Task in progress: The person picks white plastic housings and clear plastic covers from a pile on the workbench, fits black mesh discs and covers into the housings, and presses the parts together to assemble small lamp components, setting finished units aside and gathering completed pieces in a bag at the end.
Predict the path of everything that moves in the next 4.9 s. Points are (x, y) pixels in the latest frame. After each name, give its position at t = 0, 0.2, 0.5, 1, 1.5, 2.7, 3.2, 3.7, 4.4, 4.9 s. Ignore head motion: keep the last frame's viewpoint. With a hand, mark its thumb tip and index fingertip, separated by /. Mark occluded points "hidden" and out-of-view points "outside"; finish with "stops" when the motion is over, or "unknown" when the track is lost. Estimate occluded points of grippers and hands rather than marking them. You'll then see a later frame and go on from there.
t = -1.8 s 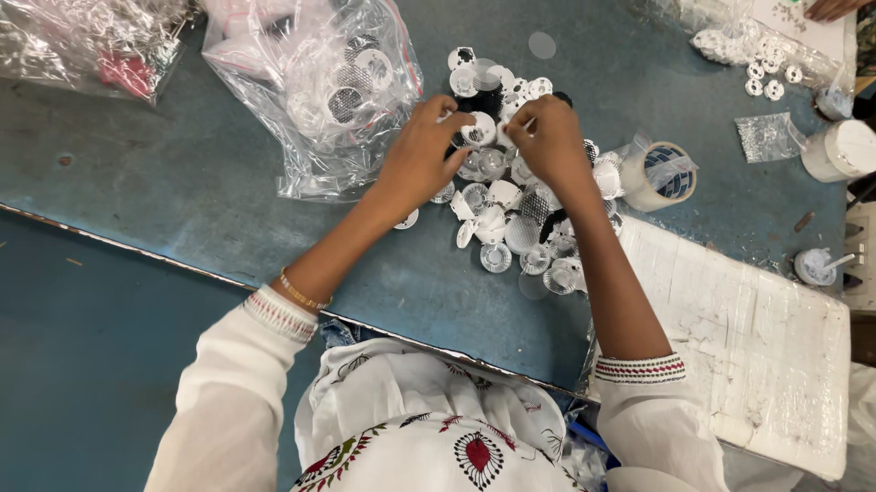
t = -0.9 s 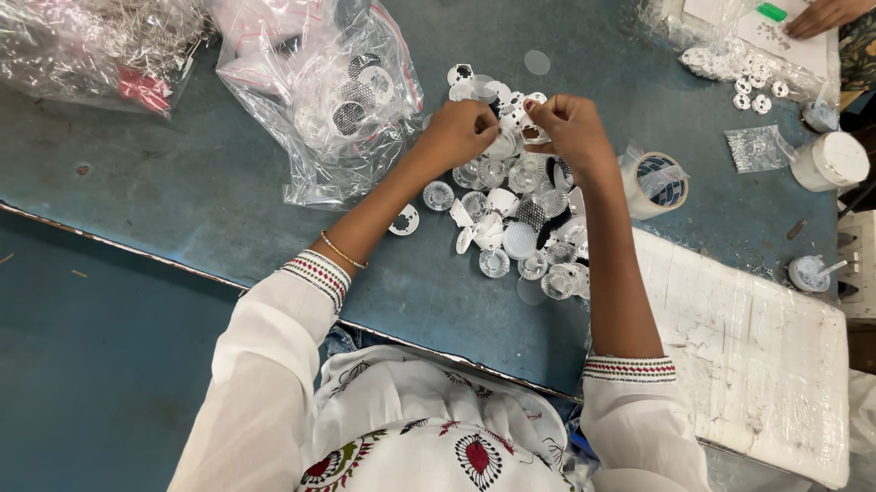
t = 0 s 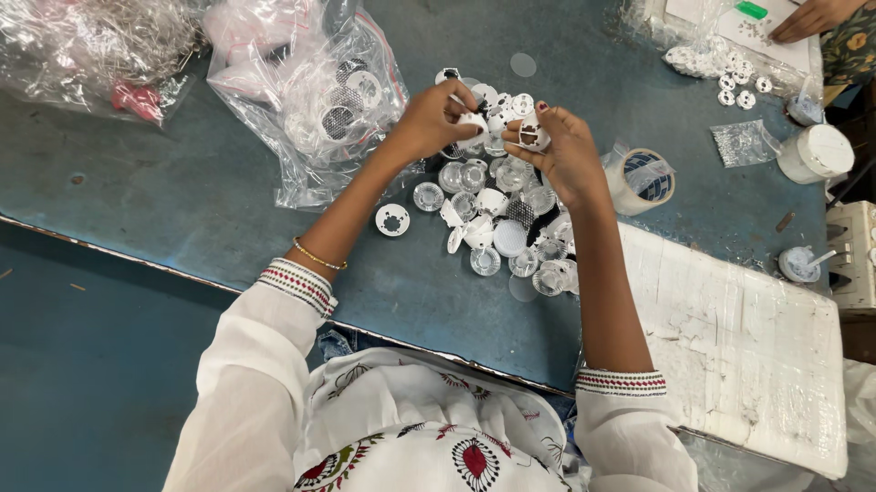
tall stack of white housings: (472, 126) (471, 127) (471, 122) (462, 127) (462, 114) (495, 127) (477, 122) (465, 131) (438, 177) (415, 214)
white plastic housing: (532, 133) (524, 130) (527, 134) (527, 138) (526, 121) (528, 116) (511, 121) (510, 116) hidden hidden
left hand: (477, 133)/(468, 108) (476, 143)/(488, 108) (478, 138)/(479, 112) (465, 133)/(475, 119) (465, 133)/(474, 102) (503, 102)/(510, 107) (481, 92)/(495, 96) (465, 107)/(488, 112) (246, 194)/(255, 178) (382, 191)/(426, 191)
right hand: (543, 102)/(529, 118) (535, 101)/(526, 112) (537, 110)/(528, 114) (534, 113)/(526, 121) (536, 99)/(522, 95) (519, 112)/(521, 80) (494, 133)/(500, 95) (500, 126)/(498, 93) (360, 237)/(350, 205) (401, 236)/(400, 170)

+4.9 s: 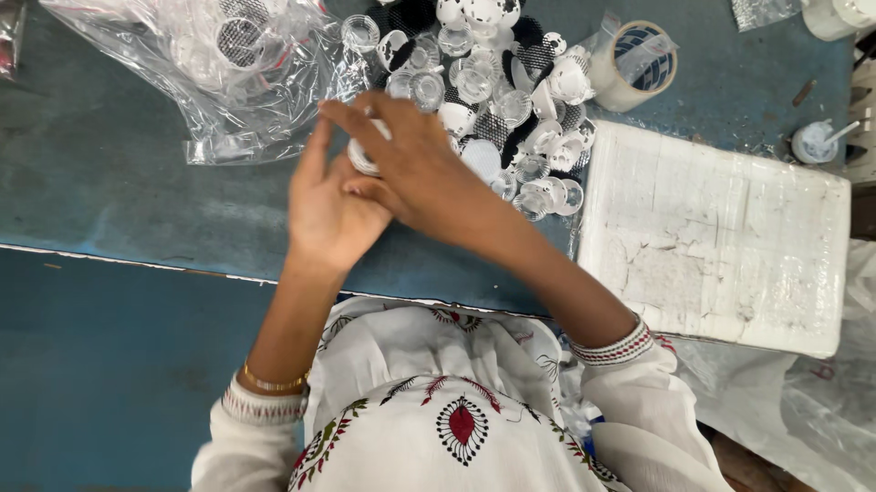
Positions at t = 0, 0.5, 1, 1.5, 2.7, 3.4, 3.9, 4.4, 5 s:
tall stack of white housings: (367, 148) (408, 94) (443, 48) (499, 66) (457, 22) (439, 4) (494, 57) (509, 78) (490, 79)
white plastic housing: (456, 119) (460, 120) (487, 156) (528, 48) hidden hidden hidden hidden hidden
white plastic housing: hidden hidden hidden hidden (462, 120) (486, 124) (530, 38) (546, 66) hidden
small bunch of white housings: hidden hidden hidden hidden hidden hidden hidden (541, 195) (568, 209)
right hand: (355, 176)/(333, 95) (449, 189)/(443, 155) (511, 169)/(505, 154) (516, 93)/(513, 80) (497, 65)/(489, 39) (508, 142)/(506, 111) (524, 71)/(546, 52) (552, 124)/(559, 101) (578, 210)/(584, 185)

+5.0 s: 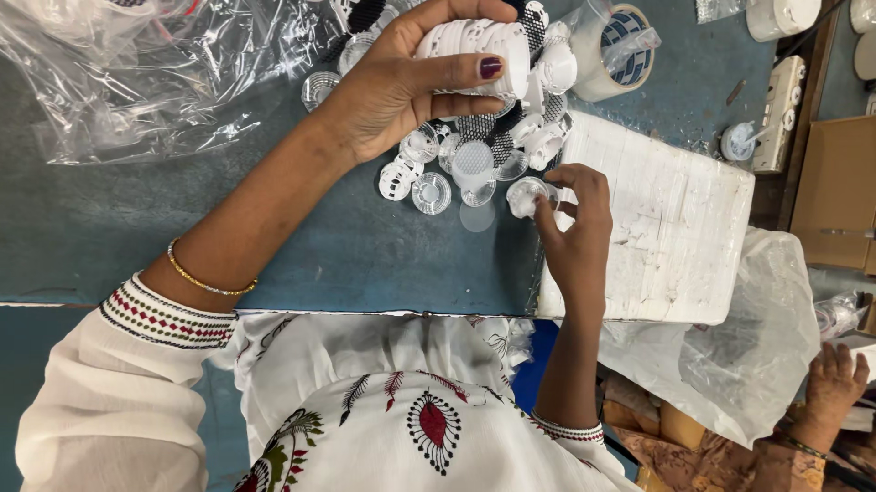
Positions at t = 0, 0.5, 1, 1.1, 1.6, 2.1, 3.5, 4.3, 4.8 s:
tall stack of white housings: (474, 57) (476, 56) (476, 56) (475, 55) (476, 60) (490, 89) (483, 101) (485, 103) (485, 82)
small bunch of white housings: (531, 198) (565, 195) (577, 182) (577, 171) (589, 137) (646, 84) (556, 55) (557, 61) (562, 55)
left hand: (482, 71)/(504, 22) (481, 69)/(504, 15) (485, 71)/(508, 18) (486, 70)/(508, 17) (488, 73)/(512, 23) (499, 89)/(522, 53) (492, 92)/(515, 71) (482, 88)/(518, 59) (479, 63)/(505, 46)
right hand: (539, 199)/(548, 174) (571, 190)/(582, 172) (584, 183)/(587, 158) (586, 183)/(587, 150) (598, 158)/(603, 132) (641, 93)/(641, 59) (566, 49)/(541, 30) (572, 44)/(543, 36) (565, 62)/(570, 15)

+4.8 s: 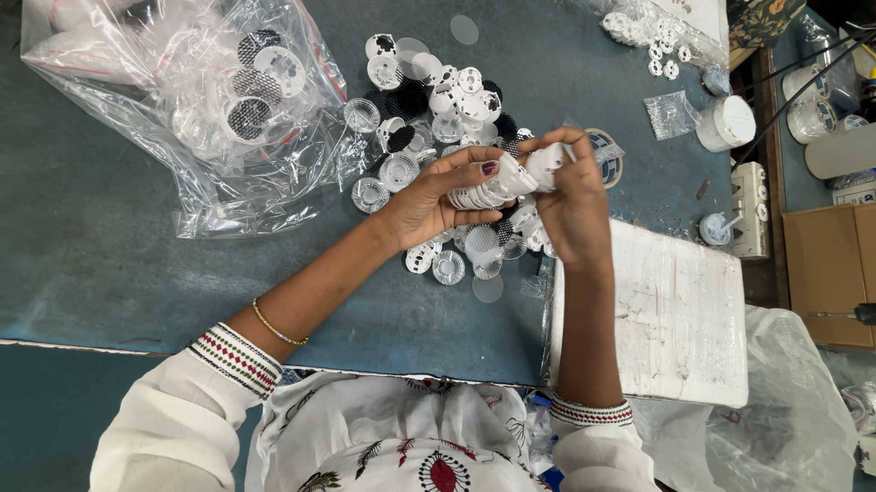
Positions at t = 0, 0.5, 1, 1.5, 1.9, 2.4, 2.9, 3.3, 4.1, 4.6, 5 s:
tall stack of white housings: (490, 184) (492, 184) (465, 184) (542, 151) (552, 144) (551, 143) (544, 142) (538, 144) hidden hidden hidden
small bunch of white housings: (547, 164) (528, 167) hidden hidden hidden hidden hidden hidden hidden hidden hidden
left hand: (484, 171)/(504, 160) (491, 177)/(501, 159) (461, 139)/(466, 123) outside outside outside outside outside outside (315, 236)/(328, 213) (353, 200)/(361, 183)
right hand: (551, 169)/(551, 138) (519, 172)/(512, 136) (482, 198)/(460, 135) (574, 159)/(543, 102) (577, 154)/(555, 100) (574, 154)/(555, 100) (565, 149)/(548, 100) (559, 155)/(540, 100) outside outside (462, 64)/(453, 46)

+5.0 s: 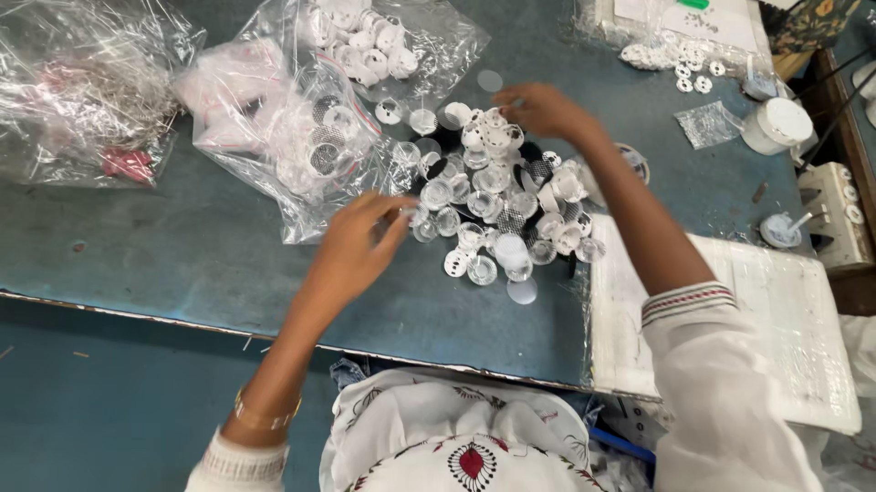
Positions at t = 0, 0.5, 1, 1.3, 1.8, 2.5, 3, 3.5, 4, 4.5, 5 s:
short stack of white housings: hidden hidden hidden hidden (423, 126) (436, 138) (416, 122) (431, 150) (445, 176) (452, 170) (463, 171)
white plastic housing: hidden hidden hidden hidden hidden hidden hidden (475, 165) (474, 139) (492, 138) (503, 136)
white plastic housing: hidden hidden hidden hidden (475, 142) (490, 143) (479, 153) (499, 155) (503, 144) (525, 153) (532, 157)
left hand: (401, 221)/(408, 207) (463, 146)/(463, 122) (470, 146)/(482, 126) (460, 145)/(465, 123) (441, 100)/(453, 94) (443, 144)/(432, 112) (434, 93)/(439, 114) (458, 156)/(456, 155) (470, 151)/(472, 148) (482, 147)/(490, 141) (492, 140)/(505, 146)
right hand: (495, 110)/(486, 97) (478, 129)/(478, 125) (496, 137)/(492, 138) (477, 145)/(482, 141) (466, 159)/(462, 142) (474, 158)/(470, 147) (475, 173)/(470, 147) (481, 174)/(473, 164) (480, 159)/(470, 133) (498, 156)/(492, 126) (505, 160)/(506, 123)

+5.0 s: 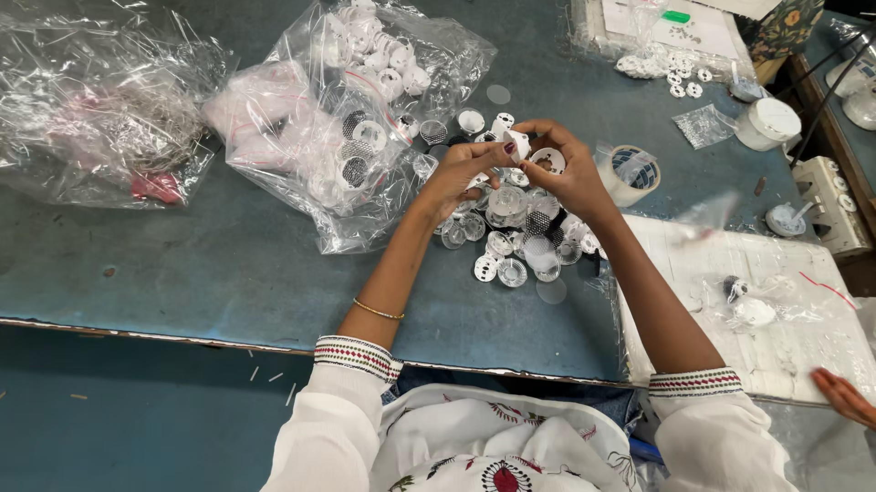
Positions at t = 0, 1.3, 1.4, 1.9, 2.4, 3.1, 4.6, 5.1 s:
short stack of white housings: (478, 180) hidden hidden hidden hidden (464, 179) (398, 133) (389, 139)
white plastic housing: (516, 145) (507, 166) (509, 167) (508, 168) (573, 192) hidden hidden hidden
white plastic housing: (546, 163) (537, 184) (538, 184) (538, 185) (608, 194) hidden hidden hidden
left hand: (507, 149)/(517, 155) (504, 176)/(499, 164) (503, 178)/(498, 166) (499, 177)/(495, 166) (477, 175)/(467, 163) (448, 141)/(483, 143) (376, 115)/(385, 107) (365, 115)/(378, 109)
right hand: (520, 167)/(519, 132) (508, 187)/(512, 159) (509, 188)/(514, 159) (505, 190)/(516, 158) (577, 195)/(582, 186) (485, 186)/(474, 169) (449, 134)/(440, 139) (384, 131)/(384, 114)

